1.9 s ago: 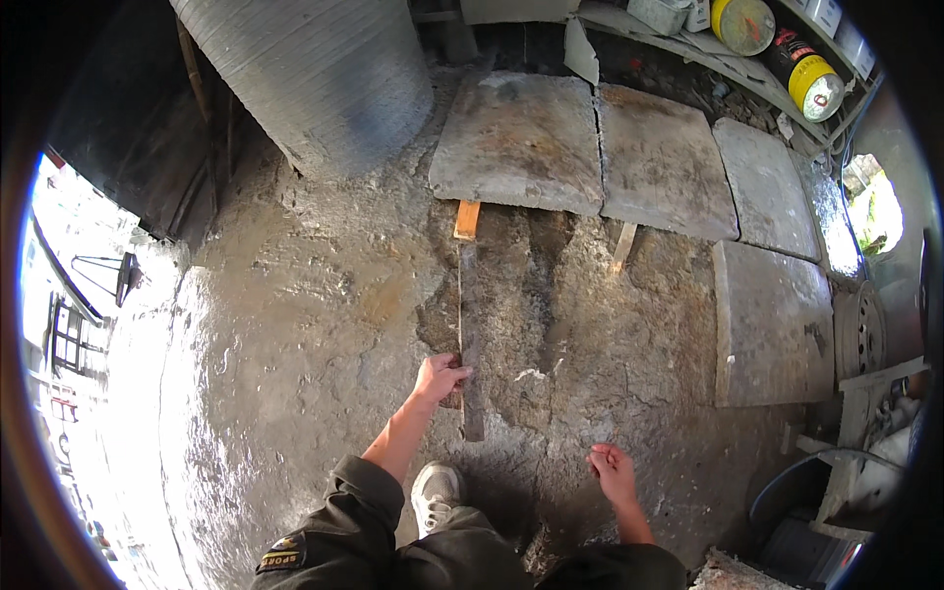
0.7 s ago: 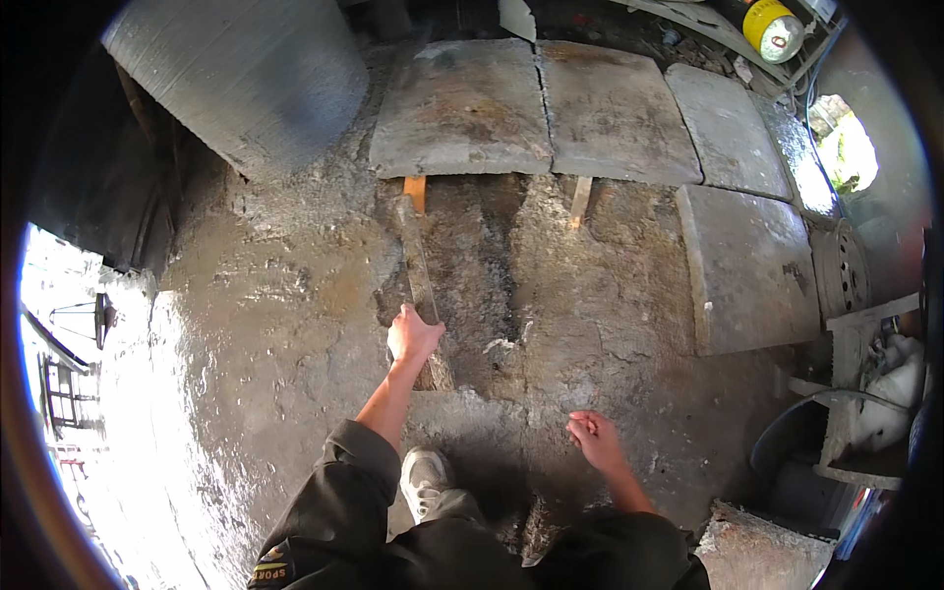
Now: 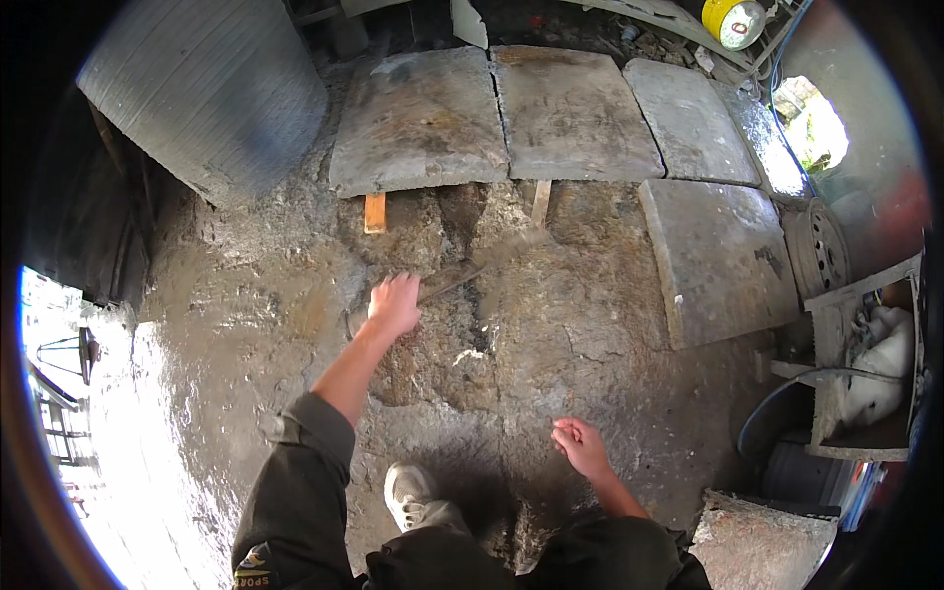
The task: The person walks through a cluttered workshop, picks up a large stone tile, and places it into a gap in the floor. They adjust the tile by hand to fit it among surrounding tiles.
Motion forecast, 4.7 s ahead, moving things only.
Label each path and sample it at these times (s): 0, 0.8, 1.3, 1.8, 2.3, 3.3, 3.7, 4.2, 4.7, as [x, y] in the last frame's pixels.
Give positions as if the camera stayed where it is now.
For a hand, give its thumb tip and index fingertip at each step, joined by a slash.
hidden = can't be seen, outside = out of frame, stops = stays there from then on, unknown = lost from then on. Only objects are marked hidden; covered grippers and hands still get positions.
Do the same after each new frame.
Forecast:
long weathered wooden strip: [428, 295] [457, 286] [472, 356] [496, 360] [500, 359] stops
left hand: [412, 307]/[413, 287] [408, 297]/[423, 281] [422, 367]/[440, 344] [454, 371]/[472, 349] [464, 368]/[477, 347] [439, 376]/[448, 351] [423, 371]/[433, 355] stops
right hand: [555, 432]/[555, 426] [570, 447]/[570, 444] [564, 446]/[564, 441] [561, 447]/[561, 443] [564, 447]/[563, 442] [560, 443]/[560, 439] stops

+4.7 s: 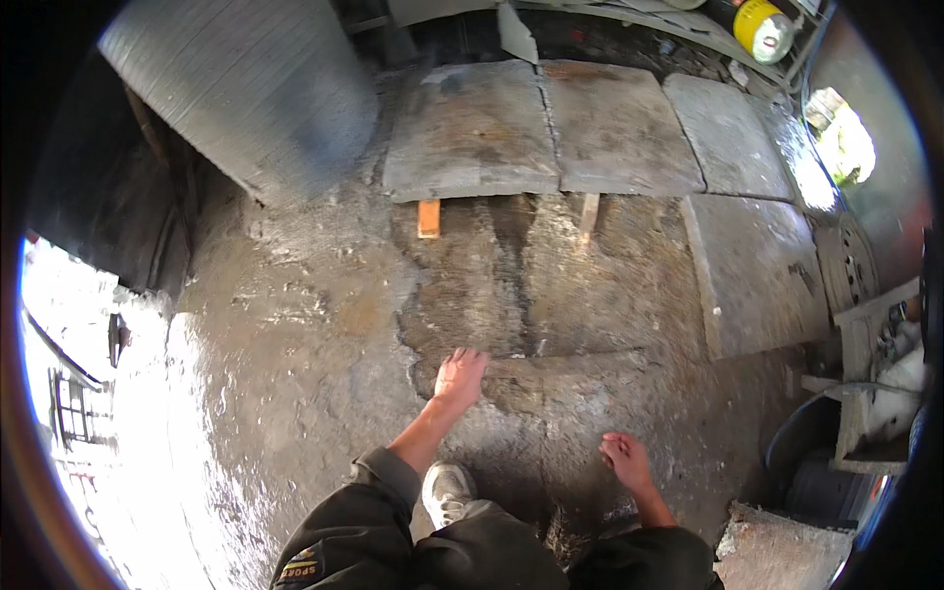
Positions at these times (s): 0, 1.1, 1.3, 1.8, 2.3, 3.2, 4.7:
large gray stone tile with a dark patch: [779, 553] [779, 553] [759, 587] [746, 587] [736, 577] outside outside
left hand: [474, 378]/[483, 359] [736, 485]/[751, 461] [795, 533]/[808, 509] [834, 533]/[845, 521] [832, 520]/[844, 512] [802, 547]/[818, 542] [749, 549]/[710, 539]
right hand: [602, 445]/[601, 441] outside unknown

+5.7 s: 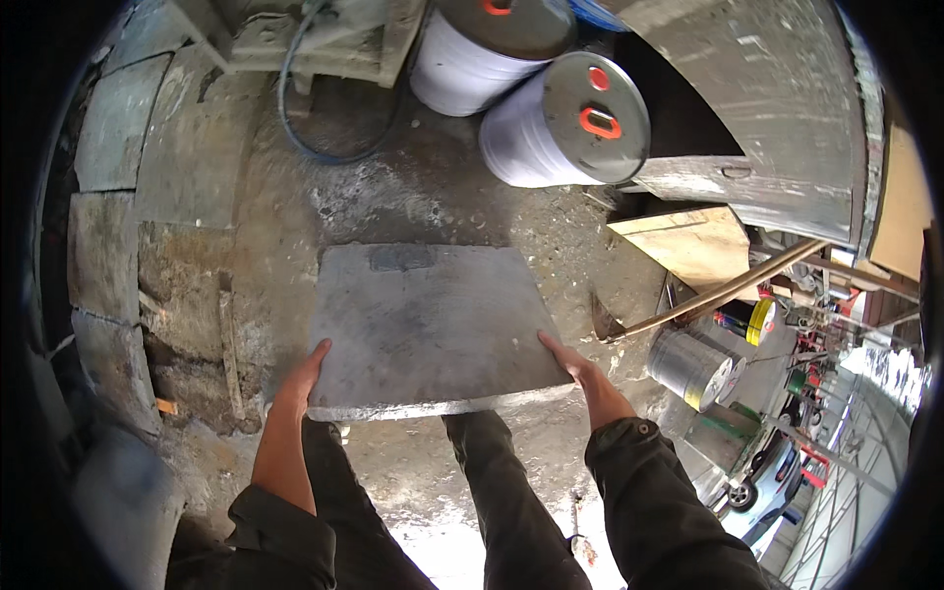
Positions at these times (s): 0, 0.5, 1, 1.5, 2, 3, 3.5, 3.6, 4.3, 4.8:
large gray stone tile with a dark patch: [431, 327] [376, 338] [358, 320] [352, 333] [264, 377] [191, 346] [204, 336] [202, 336] [207, 333] [210, 328]
left hand: [328, 340]/[325, 356] [298, 403]/[318, 414] [293, 373]/[314, 382] [274, 386]/[306, 396] [249, 447]/[273, 441] [212, 433]/[231, 425] [231, 424]/[244, 414] [231, 422]/[243, 412] [216, 410]/[222, 412] [204, 407]/[220, 412]
right hand: [539, 333]/[536, 351] [468, 274]/[503, 286] [427, 236]/[471, 228] [460, 230]/[498, 227] [273, 257]/[334, 241] [194, 265]/[232, 232] [218, 266]/[242, 249] [216, 267]/[239, 249] [253, 272]/[273, 263] [256, 285]/[281, 300]

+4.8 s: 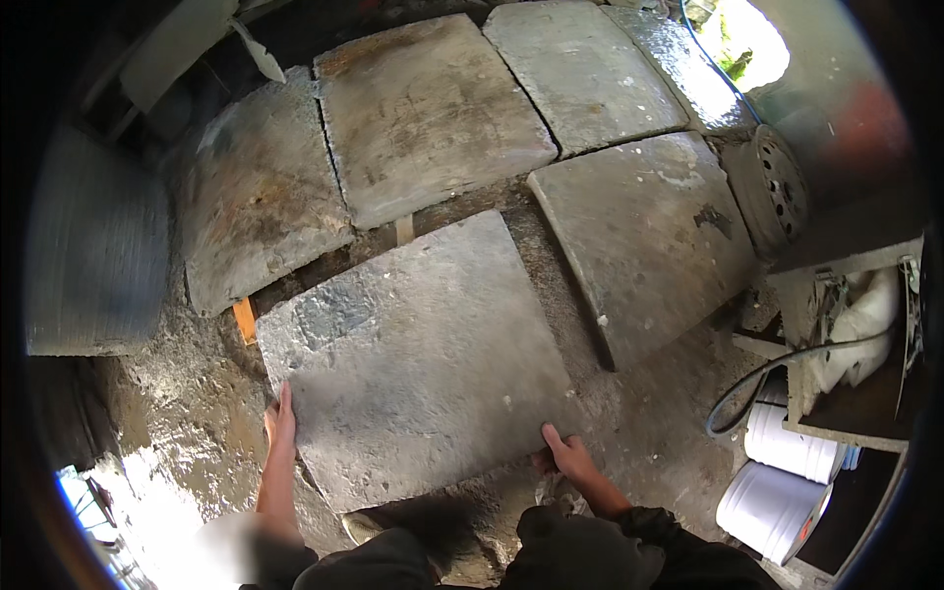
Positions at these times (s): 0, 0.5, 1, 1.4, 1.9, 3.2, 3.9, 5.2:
large gray stone tile with a dark patch: [416, 364] [409, 366] [386, 372] [340, 404] [359, 394] [412, 358] [393, 361] [404, 360]
left hand: [286, 385]/[286, 400] [301, 385]/[290, 386] [336, 456]/[322, 437] [343, 481]/[341, 466] [332, 439]/[332, 424] [318, 413]/[323, 423] [298, 407]/[305, 413] [275, 405]/[292, 404]
right hand: [545, 426]/[537, 457] [562, 416]/[542, 437] [568, 410]/[579, 436] [470, 288]/[487, 290] [477, 348]/[485, 335] [564, 307]/[583, 305] [522, 317]/[551, 317] [540, 404]/[549, 413]

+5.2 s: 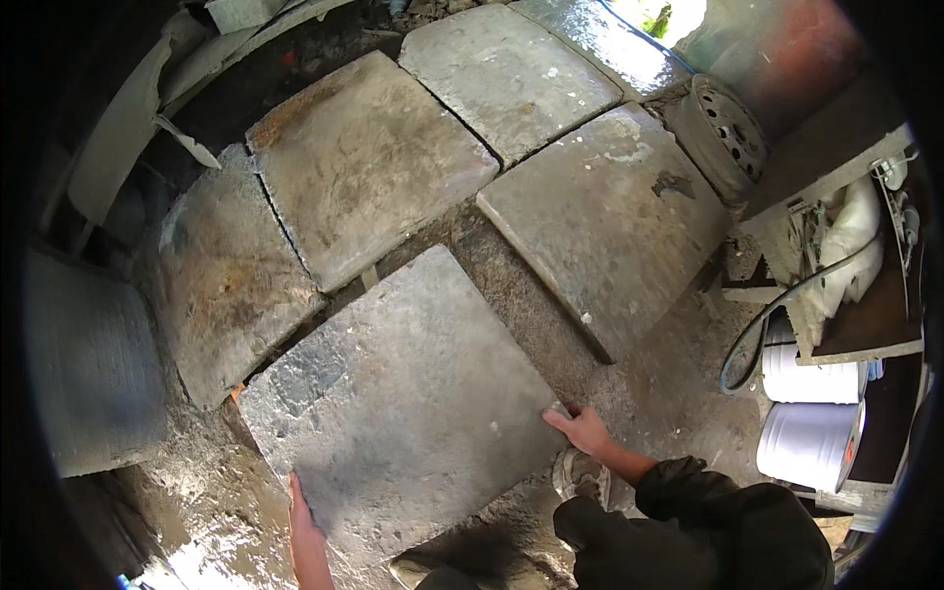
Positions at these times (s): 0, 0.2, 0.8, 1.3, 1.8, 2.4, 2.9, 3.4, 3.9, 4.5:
large gray stone tile with a dark patch: [401, 406] [415, 410] [428, 412] [439, 411] [450, 400] [442, 381] [440, 375] [429, 371] [425, 359] [369, 407]
left hand: [291, 476]/[309, 471] [304, 489]/[326, 484] [332, 505]/[358, 501] [316, 497]/[342, 497] [333, 495]/[358, 492] [323, 456]/[345, 459] [321, 455]/[340, 458] [331, 444]/[342, 460] [360, 419]/[366, 438] [367, 427]/[371, 418]
right hand: [545, 416]/[559, 421] [564, 404]/[573, 405] [598, 395]/[591, 395] [602, 417]/[608, 405] [622, 402]/[626, 390] [594, 420]/[593, 429] [576, 411]/[581, 442] [585, 384]/[590, 407] [596, 353]/[599, 378] [323, 451]/[331, 437]

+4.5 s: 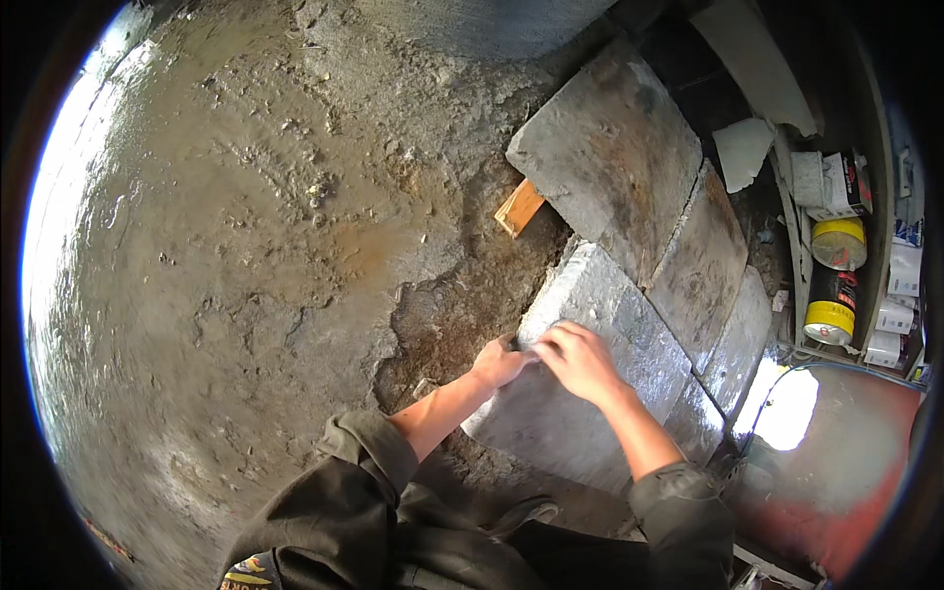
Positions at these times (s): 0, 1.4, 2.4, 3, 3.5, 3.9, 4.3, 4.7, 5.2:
long weathered wooden strip: hidden [470, 411] [557, 368] [581, 364] hidden hidden hidden hidden hidden
large gray stone tile with a dark patch: [593, 376] [589, 387] [663, 427] [638, 414] [607, 394] [594, 369] [587, 377] [577, 369] [570, 373]
left hand: [535, 357]/[512, 337] [436, 406]/[447, 383] [502, 433]/[493, 411] [547, 433]/[532, 412] [514, 371]/[518, 381] [423, 378]/[424, 373] [437, 364]/[432, 352] [462, 341]/[458, 339] [500, 264]/[472, 275]
right hand: [543, 346]/[548, 345] [532, 372]/[543, 361] [654, 440]/[655, 427] [626, 422]/[626, 411] [570, 395]/[577, 384] [490, 358]/[503, 347] [475, 350]/[486, 344] [487, 357]/[488, 348] [570, 474]/[536, 478]

